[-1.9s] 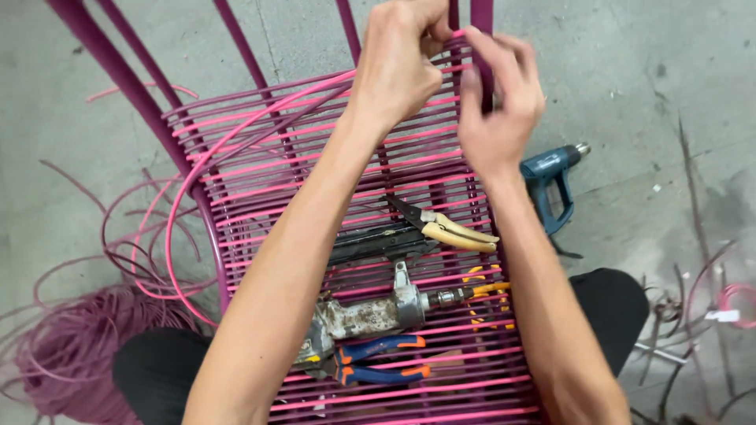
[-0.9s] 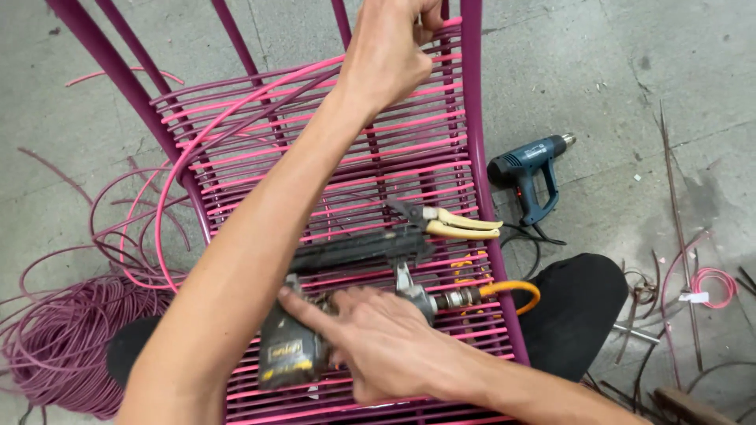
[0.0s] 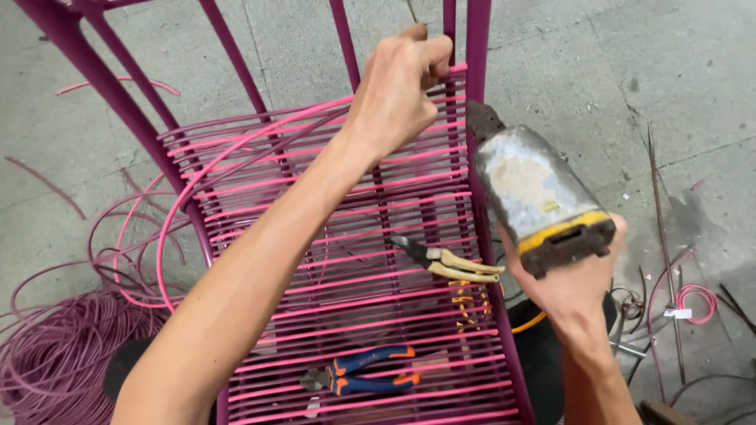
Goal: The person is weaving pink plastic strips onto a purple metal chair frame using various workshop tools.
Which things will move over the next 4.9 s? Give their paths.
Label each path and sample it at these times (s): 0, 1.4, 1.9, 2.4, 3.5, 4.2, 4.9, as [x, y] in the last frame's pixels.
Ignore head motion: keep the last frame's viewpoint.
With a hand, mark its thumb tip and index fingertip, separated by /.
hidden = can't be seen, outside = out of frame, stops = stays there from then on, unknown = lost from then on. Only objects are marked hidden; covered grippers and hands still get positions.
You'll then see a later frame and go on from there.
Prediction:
pneumatic staple gun: [541, 198] [515, 168] [503, 161] [414, 353] [379, 351] stops
long pink plastic strip: [295, 117] [294, 122] [303, 122] [297, 120] [278, 123] [248, 130] [235, 134]
left hand: [418, 86]/[428, 72] [416, 99]/[419, 75] [420, 99]/[423, 75] [419, 86]/[422, 63] [400, 93]/[391, 69] [336, 95]/[343, 77] [325, 120]/[352, 88]
right hand: [500, 235]/[562, 213] [480, 205]/[544, 175] [480, 198]/[553, 161] outside/[396, 331] [430, 79]/[411, 72] [434, 82]/[415, 69] [433, 95]/[419, 77]

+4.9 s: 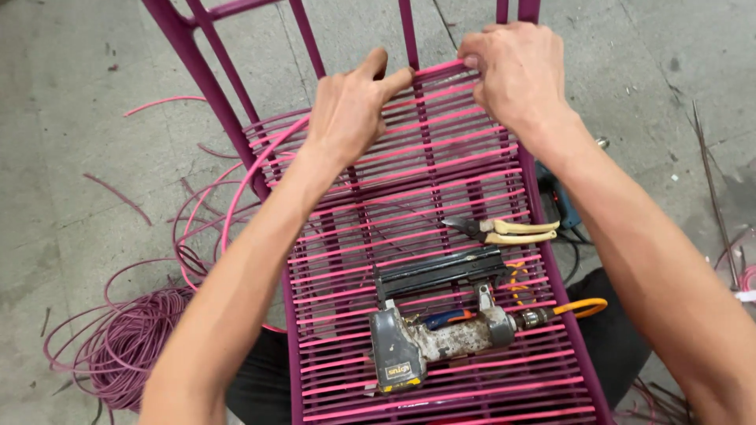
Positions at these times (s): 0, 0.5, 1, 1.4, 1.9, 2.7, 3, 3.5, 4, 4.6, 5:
long pink plastic strip: [298, 125] [288, 145] [293, 129] [295, 129] [296, 132] [293, 142] [303, 148] [302, 146] [291, 144] [312, 156] [300, 135]
left hand: [381, 108]/[410, 75] [378, 104]/[413, 75] [389, 109]/[409, 88] [393, 105]/[413, 92] [386, 117]/[411, 101] [384, 123]/[424, 90] [385, 115]/[421, 85] [382, 111]/[408, 93] [378, 114]/[406, 91] [388, 122]/[416, 80] [394, 109]/[410, 97]
right hand: [484, 79]/[470, 62] [455, 78]/[437, 65] [467, 80]/[439, 68] [466, 90]/[453, 69] [461, 94]/[446, 74] [453, 87]/[444, 73] [447, 84]/[441, 72] [445, 86]/[434, 75] [442, 83]/[431, 73] [449, 75]/[434, 62] [448, 78]/[430, 66]

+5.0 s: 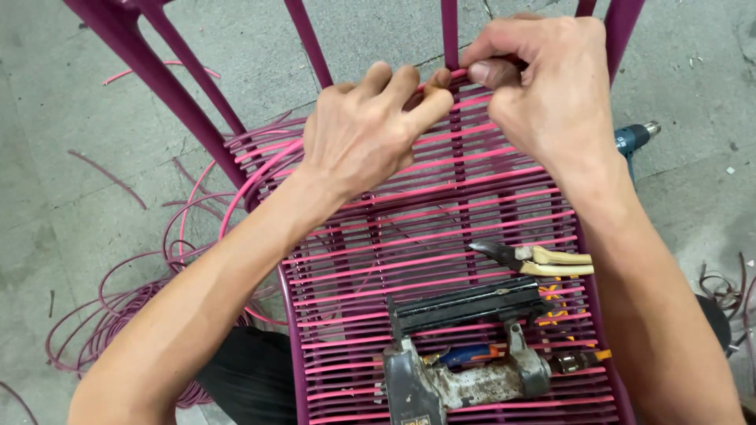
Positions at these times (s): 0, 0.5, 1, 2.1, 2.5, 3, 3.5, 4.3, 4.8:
long pink plastic strip: [289, 151] [282, 142] [279, 141] [281, 150] [285, 171] [289, 193] [291, 174] [306, 179] [284, 146]
left hand: [414, 108]/[438, 93] [413, 102]/[420, 100] [418, 102]/[428, 94] [410, 102]/[434, 87] [404, 135]/[437, 86] [385, 143]/[399, 107] [407, 100]/[438, 77] [423, 105]/[453, 66] [412, 99]/[420, 99]
right hand: [495, 66]/[469, 49] [495, 65]/[475, 60] [493, 74]/[477, 66] [459, 412]/[426, 375] [567, 75]/[570, 63] [530, 78]/[529, 60] [502, 87]/[465, 63] [518, 79]/[485, 53] [532, 80]/[486, 58]

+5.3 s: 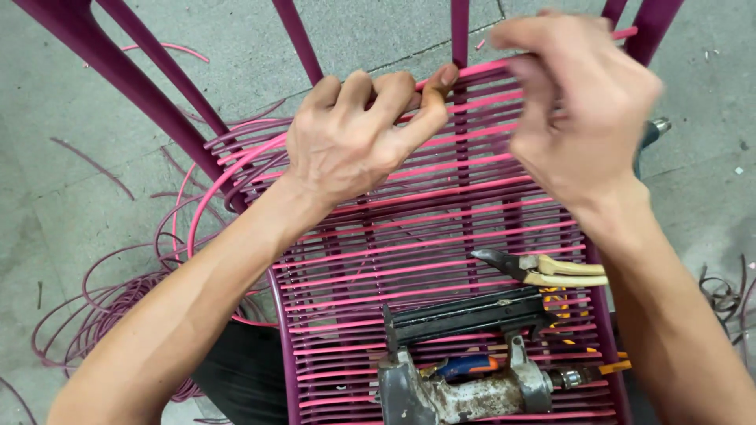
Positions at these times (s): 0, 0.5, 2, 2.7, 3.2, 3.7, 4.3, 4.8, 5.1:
pneumatic staple gun: [458, 372] [458, 372] [564, 201] [554, 189] [552, 189] [513, 171] [438, 337] [452, 365] [452, 365]
long pink plastic strip: [274, 143] [277, 142] [270, 149] [268, 148] [275, 145] [266, 145] [258, 154] [261, 176] [315, 117]
left hand: [420, 85]/[411, 101] [442, 79]/[414, 106] [408, 101]/[407, 99] [408, 90]/[404, 95] [404, 98]/[416, 84] [399, 99]/[416, 82] [381, 112]/[430, 73] [389, 115]/[394, 104] [333, 143]/[279, 124]
right hand: [548, 71]/[529, 56] [623, 70]/[629, 34] [528, 243]/[572, 190] [508, 233]/[541, 171] [506, 232]/[540, 180] [481, 218]/[521, 172] [419, 397]/[375, 340] [444, 104]/[426, 86] [424, 75]/[437, 53]

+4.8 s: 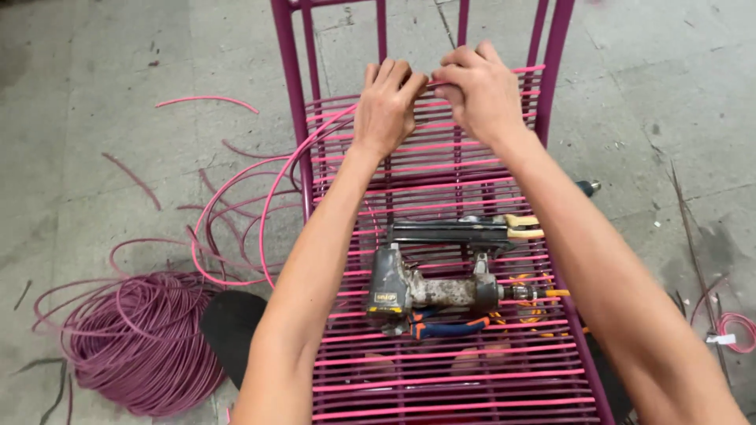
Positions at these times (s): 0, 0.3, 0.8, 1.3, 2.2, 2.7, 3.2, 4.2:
long pink plastic strip: [340, 116] [375, 92] [370, 90] [361, 105] [373, 107] [397, 106] stops
left hand: [416, 92]/[422, 83] [384, 104]/[362, 83] [380, 106]/[356, 100] [338, 41]/outside [344, 122]/[320, 95] [387, 128]/[381, 104] [384, 121]/[376, 105] [382, 126]/[380, 96]
right hand: [447, 82]/[439, 70] [434, 81]/[442, 70] [438, 78]/[439, 69] [440, 81]/[438, 75] [432, 95]/[436, 83] [440, 101]/[441, 90] [437, 101]/[438, 89] [425, 101]/[424, 88]

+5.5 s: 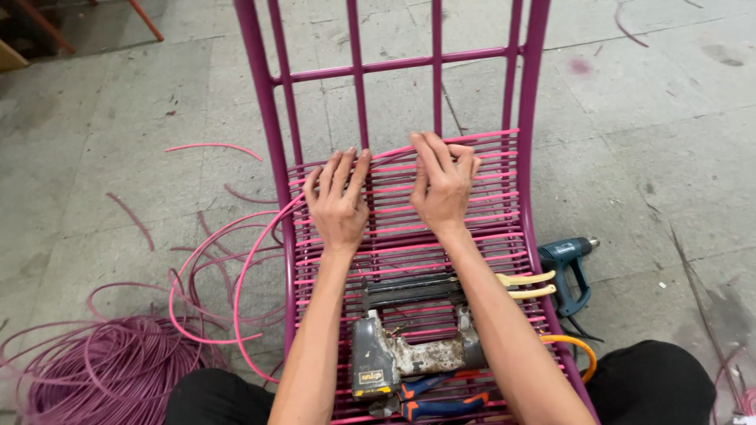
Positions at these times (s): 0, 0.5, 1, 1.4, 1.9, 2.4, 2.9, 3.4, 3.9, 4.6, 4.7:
long pink plastic strip: [380, 156] [376, 157] [360, 159] [359, 158] [359, 159] [360, 159] [354, 160] [348, 163] stops
left hand: [347, 185]/[363, 151] [346, 185]/[363, 151] [340, 185]/[334, 161] [338, 192]/[336, 160] [339, 193]/[335, 161] [341, 190]/[336, 159] [340, 190]/[335, 160] [343, 193]/[333, 161] [351, 183]/[344, 191] [349, 185]/[342, 193] [342, 184]/[338, 190]
right hand: [419, 158]/[415, 134] [420, 157]/[414, 133] [408, 164]/[420, 166] stops

